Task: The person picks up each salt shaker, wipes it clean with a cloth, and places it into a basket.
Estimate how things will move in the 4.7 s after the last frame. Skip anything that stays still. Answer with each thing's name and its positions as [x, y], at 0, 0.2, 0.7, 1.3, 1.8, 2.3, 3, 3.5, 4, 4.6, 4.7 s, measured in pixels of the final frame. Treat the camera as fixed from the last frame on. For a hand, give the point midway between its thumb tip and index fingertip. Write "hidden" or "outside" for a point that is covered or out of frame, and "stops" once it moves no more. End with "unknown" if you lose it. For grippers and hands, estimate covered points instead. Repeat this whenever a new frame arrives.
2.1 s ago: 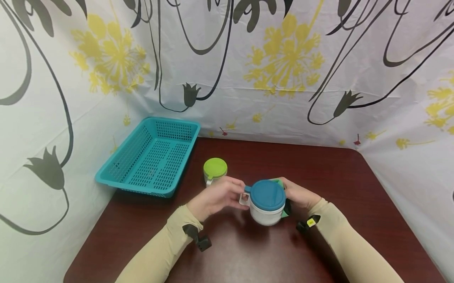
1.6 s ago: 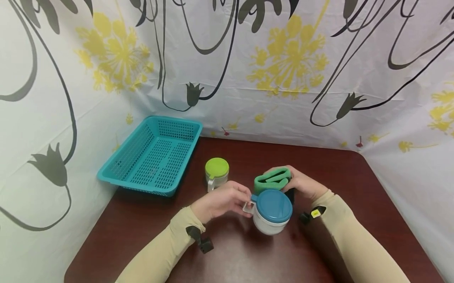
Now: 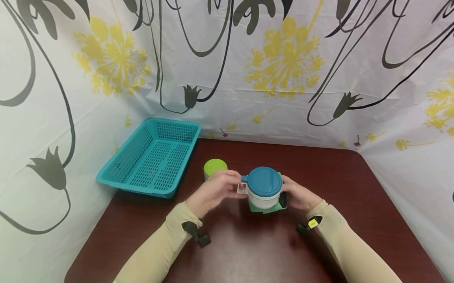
salt shaker with blue lid: [264, 187] [263, 182] [264, 182] [260, 178] [260, 179] [259, 180] [260, 181] [258, 177] stops
green cloth: [272, 206] [273, 201] [282, 192] [268, 208] [267, 212] [273, 203] [277, 195] [258, 204] [264, 210] [277, 201] [277, 199]
left hand: [247, 182] [247, 179] [247, 179] [244, 176] [243, 178] [243, 179] [244, 180] [243, 177] stops
right hand: [274, 188] [277, 186] [282, 181] [274, 199] [273, 204] [277, 193] [278, 182] [266, 193] [271, 203] [284, 198] [285, 195]

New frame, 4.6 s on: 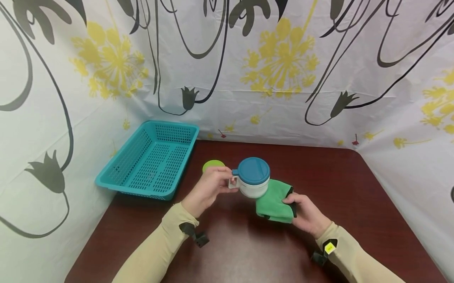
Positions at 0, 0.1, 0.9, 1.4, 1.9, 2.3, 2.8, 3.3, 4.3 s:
salt shaker with blue lid: [253, 177] [253, 178] [258, 179] [252, 178] [257, 183] [260, 183] [253, 180] [228, 162] [170, 134]
green cloth: [275, 201] [275, 199] [256, 203] [260, 205] [272, 204] [274, 203] [276, 197] [285, 199] [317, 198]
left hand: [239, 177] [239, 177] [241, 179] [238, 179] [243, 187] [245, 187] [238, 183] [214, 169] [161, 140]
right hand: [283, 198] [283, 195] [267, 189] [270, 197] [279, 198] [281, 195] [283, 195] [291, 196] [325, 194]

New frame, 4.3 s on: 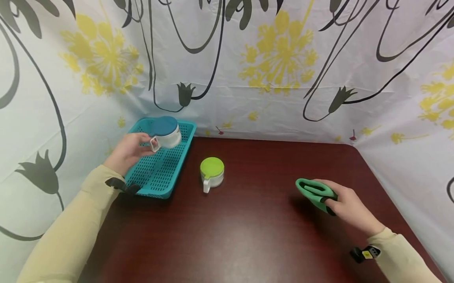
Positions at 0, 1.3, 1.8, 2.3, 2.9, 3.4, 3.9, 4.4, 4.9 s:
salt shaker with blue lid: [166, 132] hidden [155, 140] stops
right hand: [323, 191] [332, 187] [325, 188] [327, 189] [329, 188] [329, 186] [329, 184] [323, 187] [321, 186]

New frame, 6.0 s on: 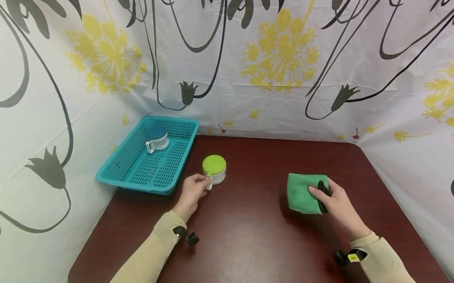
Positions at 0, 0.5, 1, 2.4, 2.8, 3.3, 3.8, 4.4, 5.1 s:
salt shaker with lime green lid: [214, 169] [215, 170] [221, 172] [242, 182] [243, 176] [246, 183] [248, 185] [246, 184] [247, 191]
green cloth: [307, 193] [307, 196] [307, 193] [275, 185] [254, 191] [262, 185] [270, 180] [267, 177] [244, 187]
left hand: [214, 179] [215, 179] [218, 181] [238, 194] [241, 194] [243, 196] stops
right hand: [316, 186] [315, 187] [316, 186] [283, 182] [256, 193] [264, 187] [274, 181] [269, 177] [250, 188]

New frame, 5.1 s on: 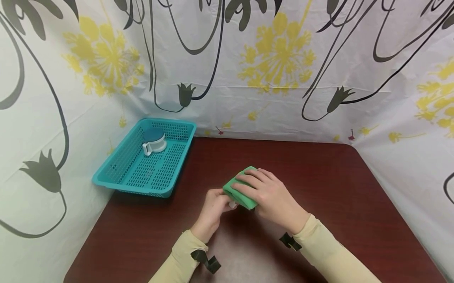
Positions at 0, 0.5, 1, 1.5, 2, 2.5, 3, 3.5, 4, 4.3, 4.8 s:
salt shaker with lime green lid: [245, 192] [246, 197] [251, 193] [251, 193] [248, 191] [245, 189] [247, 187] [244, 174] [243, 174] [245, 174] [242, 168]
green cloth: [242, 188] [245, 181] [254, 175] [254, 175] [250, 173] [242, 171] [245, 168] [259, 162] stops
left hand: [241, 199] [243, 201] [244, 203] [244, 202] [241, 197] [241, 188] [241, 183] [236, 180] [235, 180] [237, 181] [236, 173]
right hand: [248, 189] [250, 183] [262, 172] [262, 172] [257, 169] [246, 173] [248, 172] [265, 164] [263, 162] stops

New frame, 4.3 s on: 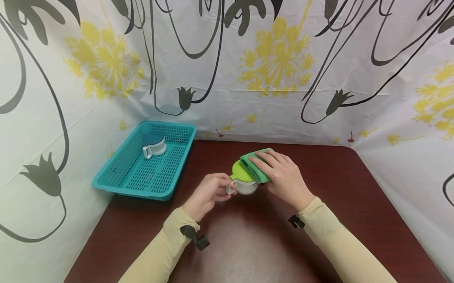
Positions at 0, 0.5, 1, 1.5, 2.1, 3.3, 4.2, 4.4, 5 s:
salt shaker with lime green lid: [245, 177] [242, 171] [242, 159] [246, 157] [244, 158] [243, 157] [244, 160] stops
green cloth: [258, 165] [256, 167] [254, 172] [257, 178] [255, 186] [256, 174] [258, 191] [259, 192] [264, 190]
left hand: [237, 183] [236, 175] [236, 169] [237, 167] [236, 164] [236, 169] stops
right hand: [263, 165] [261, 166] [254, 173] [255, 179] [255, 187] [255, 174] [258, 192] [259, 194] [267, 190]

